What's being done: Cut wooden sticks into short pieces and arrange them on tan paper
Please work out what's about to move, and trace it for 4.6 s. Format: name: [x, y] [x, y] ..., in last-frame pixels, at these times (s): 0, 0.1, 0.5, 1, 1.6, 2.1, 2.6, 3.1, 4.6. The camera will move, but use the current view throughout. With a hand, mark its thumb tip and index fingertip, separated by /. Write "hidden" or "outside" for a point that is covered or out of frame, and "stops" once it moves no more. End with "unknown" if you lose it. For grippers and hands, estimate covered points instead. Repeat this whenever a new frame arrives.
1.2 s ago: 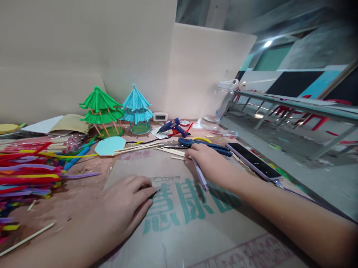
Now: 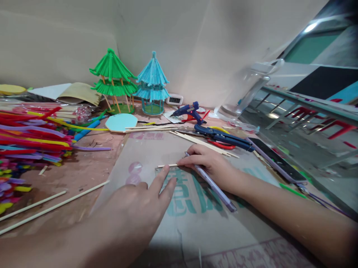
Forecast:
purple pen: [211, 183] [211, 183] [211, 183] [210, 183] [210, 184] [210, 183] [210, 183] [239, 166] [227, 158]
left hand: [146, 201]/[173, 182] [147, 201]/[174, 181] [151, 204]/[174, 182] [153, 201]/[174, 180] [156, 201]/[175, 180] [158, 201]/[174, 180] [152, 202]/[172, 183] [142, 203]/[171, 184] [130, 195]/[170, 180]
right hand: [185, 166]/[177, 167] [184, 166]/[177, 167] [183, 166]/[176, 166] [182, 166]/[175, 166] [182, 165]/[174, 166] [182, 165]/[174, 167] [182, 165]/[174, 167] [195, 150]/[188, 152] [190, 157]/[202, 162]

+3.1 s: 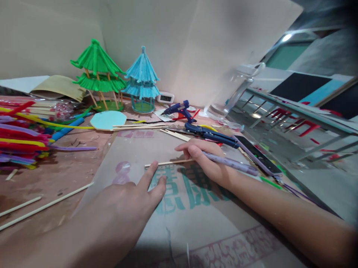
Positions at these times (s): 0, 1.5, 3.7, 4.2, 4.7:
purple pen: [225, 162] [215, 154] [216, 147] [231, 151] [199, 157]
left hand: [131, 203]/[161, 183] [118, 196]/[160, 179] unknown
right hand: [185, 147]/[177, 150] [180, 154]/[191, 159] [182, 147]/[191, 153] [198, 132]/[195, 137] [189, 145]/[187, 144]

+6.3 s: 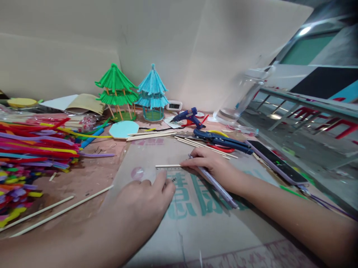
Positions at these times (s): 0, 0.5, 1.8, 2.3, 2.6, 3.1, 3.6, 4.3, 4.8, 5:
purple pen: [215, 184] [216, 183] [211, 184] [250, 160] [239, 155] [258, 155] [207, 173] [203, 174] stops
wooden stick: [178, 165] [178, 165] [183, 159] [201, 148] [197, 148] [189, 138] [181, 161] [177, 164] stops
left hand: [154, 195]/[168, 191] [157, 195]/[170, 190] [162, 162]/[167, 158] [166, 165]/[173, 161] [171, 171]/[173, 173] [162, 157]/[158, 168] [162, 171]/[163, 167] [154, 198]/[175, 179] [153, 199]/[171, 183] [153, 200]/[170, 184]
right hand: [187, 168]/[180, 167] [188, 166]/[181, 167] [196, 160]/[197, 164] [199, 145]/[200, 148] [194, 145]/[198, 147] [225, 125]/[215, 129] [191, 162]/[188, 166] [187, 165]/[180, 168] stops

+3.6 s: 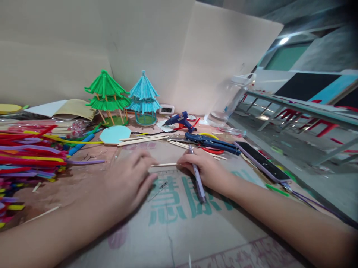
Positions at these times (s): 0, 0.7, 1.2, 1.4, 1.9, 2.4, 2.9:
left hand: [152, 175]/[154, 172] [145, 203]/[166, 182] [144, 205]/[163, 187] [144, 205]/[162, 188] [144, 206]/[162, 189] [145, 206]/[163, 188] [144, 204]/[165, 186]
right hand: [181, 165]/[179, 169] [178, 168]/[171, 171] stops

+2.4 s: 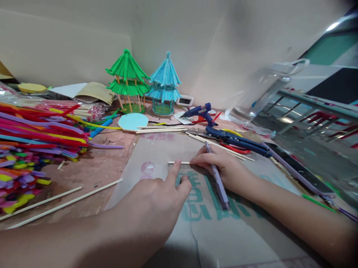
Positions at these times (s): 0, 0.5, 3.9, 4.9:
purple pen: [217, 176] [218, 177] [244, 158] [244, 158]
left hand: [164, 199]/[181, 182] [163, 197]/[183, 181] [144, 189]/[177, 174] [143, 190]/[181, 176]
right hand: [198, 165]/[191, 167] [197, 165]/[190, 167] [203, 157]/[215, 163] [203, 156]/[215, 163]

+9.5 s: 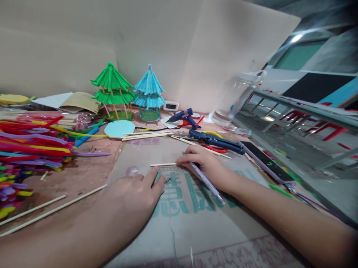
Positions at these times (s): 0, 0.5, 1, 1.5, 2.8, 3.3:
left hand: [141, 189]/[163, 177] [146, 195]/[165, 177] [145, 194]/[167, 176] [146, 196]/[166, 177] stops

